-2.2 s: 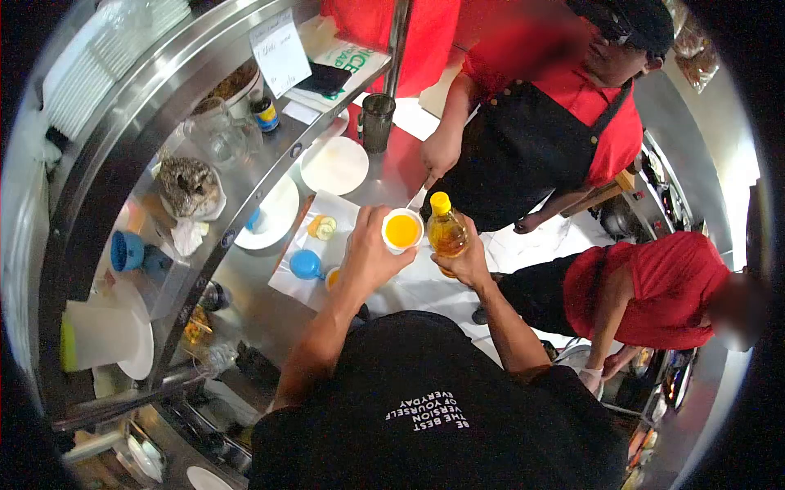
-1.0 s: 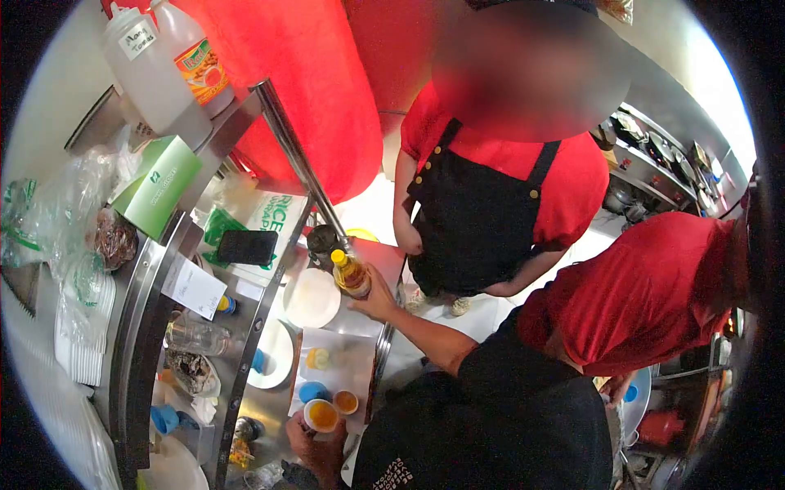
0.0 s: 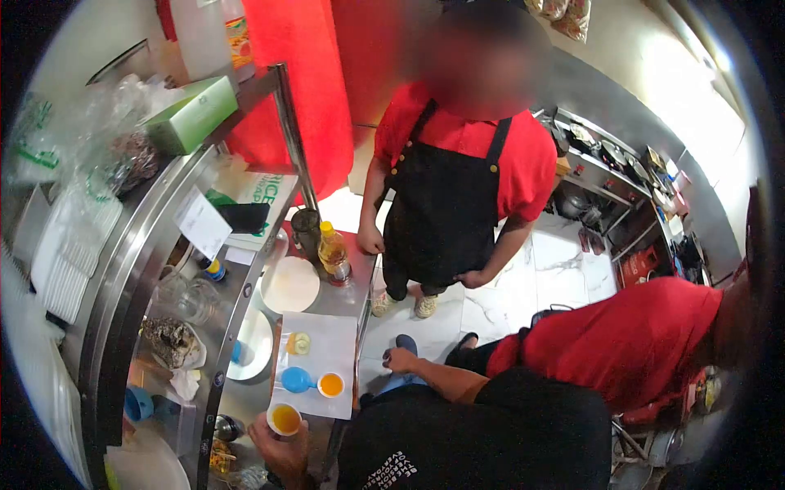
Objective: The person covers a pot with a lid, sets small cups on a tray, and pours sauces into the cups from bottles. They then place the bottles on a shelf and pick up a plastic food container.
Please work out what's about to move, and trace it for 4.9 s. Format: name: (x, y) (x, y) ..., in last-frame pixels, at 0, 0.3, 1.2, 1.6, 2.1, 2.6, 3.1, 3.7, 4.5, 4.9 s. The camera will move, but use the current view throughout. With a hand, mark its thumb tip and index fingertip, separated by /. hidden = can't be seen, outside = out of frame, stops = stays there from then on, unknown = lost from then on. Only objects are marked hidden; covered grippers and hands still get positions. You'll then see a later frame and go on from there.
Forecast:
small white cup of orange sauce: (285, 419) (287, 427) (266, 423) (276, 396) (302, 353) (328, 315) (296, 225) (254, 184) stops
left hand: (304, 423)/(272, 417) (307, 432)/(277, 426) (285, 427)/(251, 418) (294, 402)/(261, 389) (322, 355)/(289, 347) (348, 313)/(316, 310) (317, 224)/(287, 217) (269, 182)/(249, 182) (443, 90)/(425, 80) (551, 88)/(548, 93)
right hand: (385, 367)/(386, 362) (411, 366)/(414, 362) (392, 363)/(394, 361) (409, 355)/(411, 352) (426, 316)/(428, 315) (432, 286)/(432, 287) (454, 301)/(454, 304) (464, 292)/(463, 290) (431, 240)/(431, 241) (442, 241)/(442, 241)

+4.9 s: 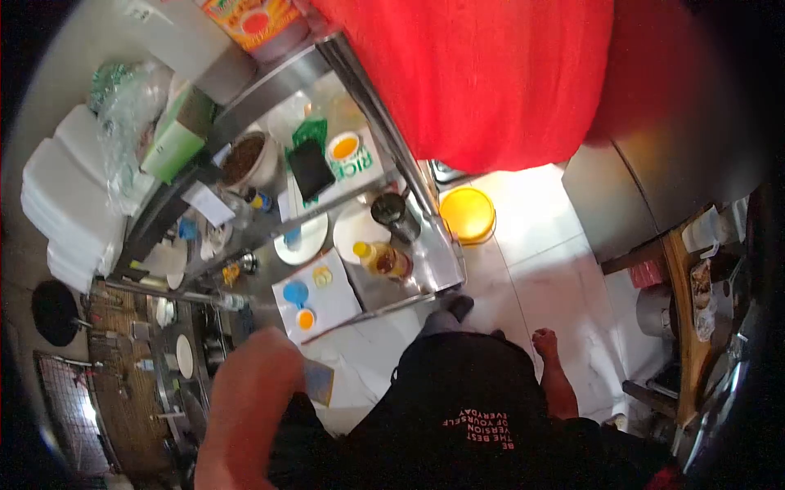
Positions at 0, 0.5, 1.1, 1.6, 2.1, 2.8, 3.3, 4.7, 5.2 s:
left hand: outside outside (433, 356)/(431, 364) (459, 345)/(467, 347) (486, 296)/(489, 300) (421, 256)/(420, 255) (416, 307)/(415, 310) (306, 252)/(299, 251) (281, 266)/(282, 263)
right hand: (534, 335)/(536, 334) (538, 340)/(537, 338) (441, 328)/(444, 324) (424, 318)/(417, 322) (433, 313)/(426, 319) (442, 308)/(435, 311) (443, 312)/(433, 314) (417, 329)/(413, 325) (313, 325)/(312, 319)

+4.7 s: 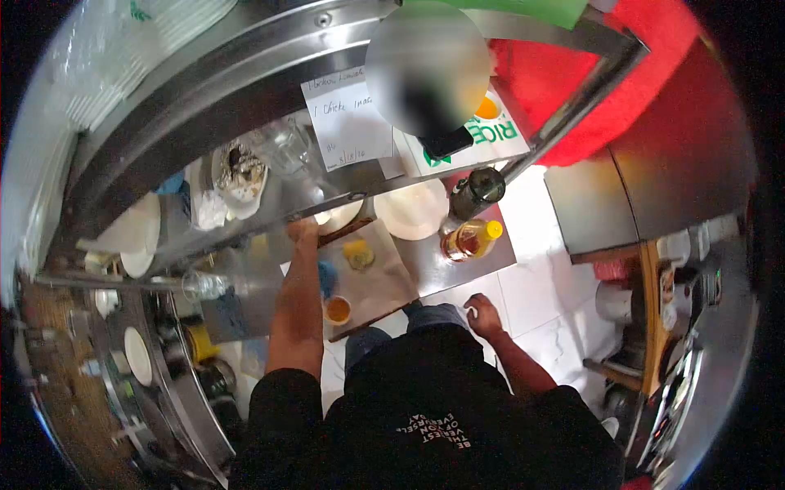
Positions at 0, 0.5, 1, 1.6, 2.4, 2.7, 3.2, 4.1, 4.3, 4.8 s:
squeeze bottle labeled Mang Tomas: hidden hidden hidden hidden hidden hidden (555, 456) (460, 368) (468, 365) (504, 388)
small white sauce cup: hidden hidden (309, 218) (309, 218) (309, 218) (309, 218) (321, 241) (361, 312) (405, 342) (452, 368)
left hand: (312, 216)/(300, 215) (305, 234)/(301, 230) (264, 341)/(263, 335) (335, 399)/(327, 375) (335, 382)/(322, 365) (310, 352)/(303, 342) (331, 218)/(311, 218) (370, 325)/(363, 280) (409, 355)/(416, 311) (449, 380)/(470, 342)
right hand: (470, 312)/(467, 307) (403, 319)/(402, 313) (374, 230)/(387, 200) (503, 258)/(530, 231) unknown

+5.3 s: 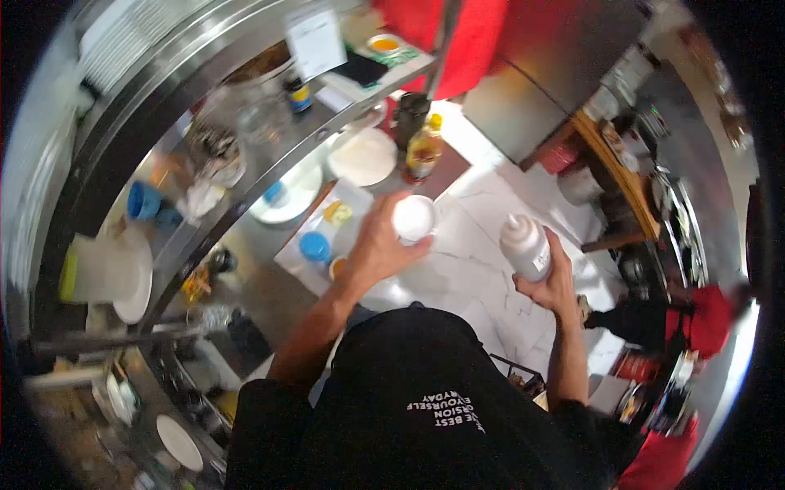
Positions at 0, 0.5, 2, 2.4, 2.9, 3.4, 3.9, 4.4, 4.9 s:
squeeze bottle labeled Mang Tomas: (525, 247) (381, 304) (294, 340) (287, 340) (293, 334) (292, 335) (300, 328) (295, 331) (303, 327)
small white sauce cup: (413, 218) (274, 313) (279, 307) stops
left hand: (426, 238)/(409, 196) (284, 316)/(259, 308) (240, 352)/(243, 348) (238, 350)/(242, 348) (236, 349)/(239, 347) (238, 347)/(241, 343) stops
right hand: (521, 276)/(538, 227) (390, 332)/(380, 281) (304, 365)/(311, 335) (293, 362)/(309, 332) (302, 352)/(315, 326) (297, 354)/(308, 330) (309, 349)/(317, 322) (303, 351)/(313, 326) (315, 342)/(321, 322)

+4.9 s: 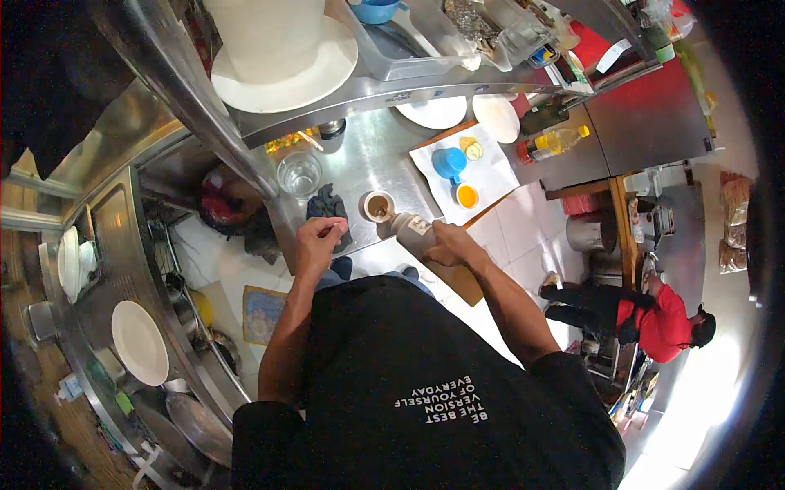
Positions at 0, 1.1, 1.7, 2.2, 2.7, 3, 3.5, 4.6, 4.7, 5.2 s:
squeeze bottle labeled Mang Tomas: (417, 235) (414, 243) (410, 242) (407, 245) (405, 239) (401, 237) (400, 237) (482, 279) (494, 282) (548, 280)
small white sauce cup: (378, 206) (378, 206) (378, 206) (378, 206) (378, 206) (378, 206) (378, 206) (378, 208) (378, 204) (418, 124)
left hand: (344, 225)/(342, 224) (343, 215)/(344, 214) (345, 211)/(347, 210) (351, 209)/(352, 207) (358, 202)/(358, 202) (382, 201)/(382, 202) (396, 201)/(395, 200) (393, 223)/(390, 189) (394, 219)/(389, 187) (442, 136)/(424, 110)
right hand: (424, 255)/(436, 237) (422, 265)/(431, 241) (414, 267)/(427, 240) (415, 268)/(428, 244) (411, 265)/(424, 231) (412, 263)/(424, 223) (417, 264)/(431, 223) (488, 282)/(516, 264) (500, 283)/(524, 267) (555, 275)/(572, 267)

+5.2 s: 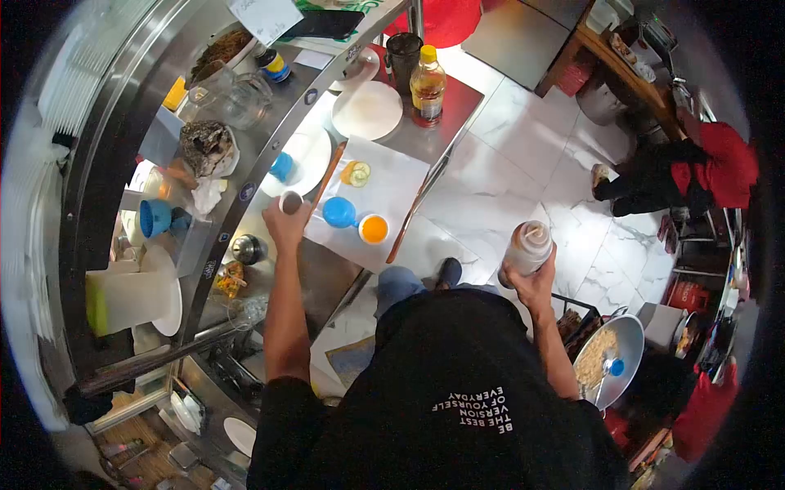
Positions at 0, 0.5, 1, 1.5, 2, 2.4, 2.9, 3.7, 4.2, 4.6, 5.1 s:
oil bottle with yellow cap: (427, 88) (427, 88) (427, 88) (427, 88) (427, 88) (427, 88) (427, 88) (442, 60) outside hidden hidden
squeeze bottle labeled Mang Tomas: (527, 251) (557, 230) (555, 169) (531, 7) hidden outside hidden hidden hidden hidden hidden
small white sauce cup: (291, 203) (298, 171) (297, 168) (300, 167) (300, 167) (300, 167) (300, 167) (300, 167) (300, 167) (300, 167) hidden
left hand: (305, 205)/(278, 197) (311, 164)/(281, 169) (310, 158)/(281, 169) (422, 140)/(416, 138) (456, 89)/(450, 87) (440, 62)/(432, 60) unknown
right hand: (507, 264)/(537, 232) (540, 232)/(575, 210) (541, 170)/(567, 145) (532, 11)/outside unknown

